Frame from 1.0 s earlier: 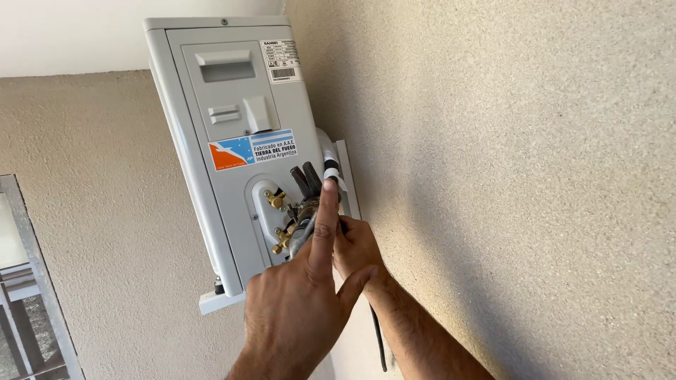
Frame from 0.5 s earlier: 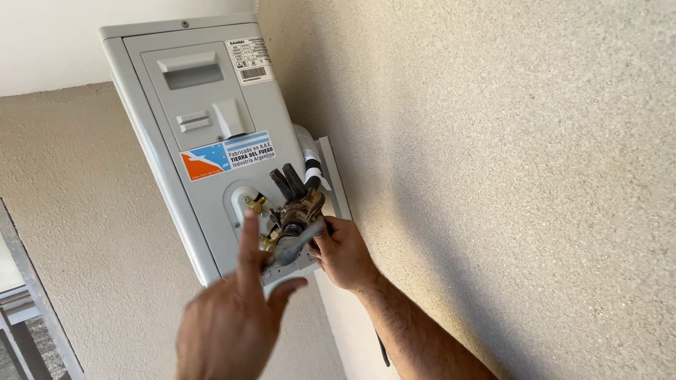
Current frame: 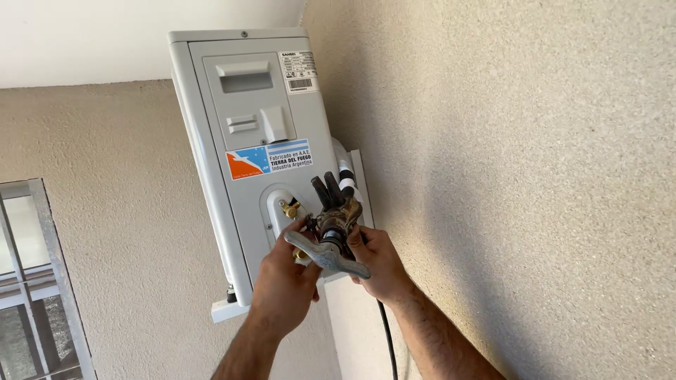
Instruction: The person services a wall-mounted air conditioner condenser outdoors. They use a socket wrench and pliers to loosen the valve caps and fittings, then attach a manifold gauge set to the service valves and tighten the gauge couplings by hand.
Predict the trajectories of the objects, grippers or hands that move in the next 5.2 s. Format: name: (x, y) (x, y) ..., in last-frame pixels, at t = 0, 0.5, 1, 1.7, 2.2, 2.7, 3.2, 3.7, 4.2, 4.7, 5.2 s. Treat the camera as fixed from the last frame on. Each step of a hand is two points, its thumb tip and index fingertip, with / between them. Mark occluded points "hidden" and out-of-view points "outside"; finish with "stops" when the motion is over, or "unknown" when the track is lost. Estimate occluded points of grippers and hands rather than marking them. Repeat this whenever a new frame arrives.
metal flaring tool with gray T-handle: (335, 225) (350, 220) (347, 222) (355, 225) (344, 229) (345, 227) (343, 226) (345, 237) (343, 229) stops
left hand: (318, 253)/(302, 217) (308, 230)/(310, 211) (295, 207)/(305, 216) (320, 257)/(305, 217) (319, 272)/(289, 236) (308, 240)/(298, 234) (296, 212)/(326, 224) (308, 222)/(320, 240) (303, 212)/(305, 213) (309, 241)/(308, 228) (270, 204)/(268, 190)
right hand: (352, 227)/(337, 253) (350, 238)/(356, 255) (354, 233)/(356, 256) (357, 236)/(357, 261) (357, 237)/(346, 260) (352, 236)/(350, 263) (346, 241)/(350, 266) (352, 241)/(347, 265) (353, 235)/(352, 260) (344, 242)/(353, 266) (345, 241)/(353, 266)

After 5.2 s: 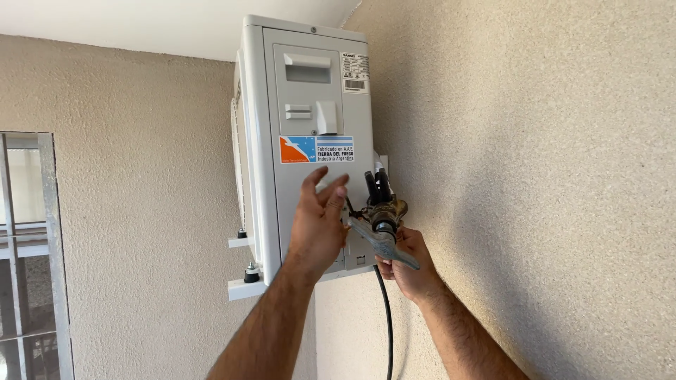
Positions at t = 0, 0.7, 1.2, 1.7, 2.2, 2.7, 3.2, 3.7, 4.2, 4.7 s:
metal flaring tool with gray T-handle: (383, 217) (384, 218) (381, 219) (379, 218) (372, 213) (379, 226) (379, 223) (384, 215) (377, 196) (368, 205)
left hand: (331, 182)/(322, 170) (364, 207)/(345, 161) (355, 234)/(357, 208) (348, 207)/(356, 206) (355, 212)/(352, 191) (347, 226)/(349, 205) (357, 199)/(361, 203) (354, 216)/(359, 204) (354, 197)/(349, 188) (347, 210)/(351, 180)
right hand: (382, 228)/(385, 253) (383, 228)/(385, 252) (386, 226)/(382, 251) (399, 221)/(373, 250) (384, 217)/(362, 240) (401, 221)/(366, 243) (404, 220)/(371, 241) (391, 215)/(379, 249) (405, 205)/(373, 242) (380, 220)/(370, 226)

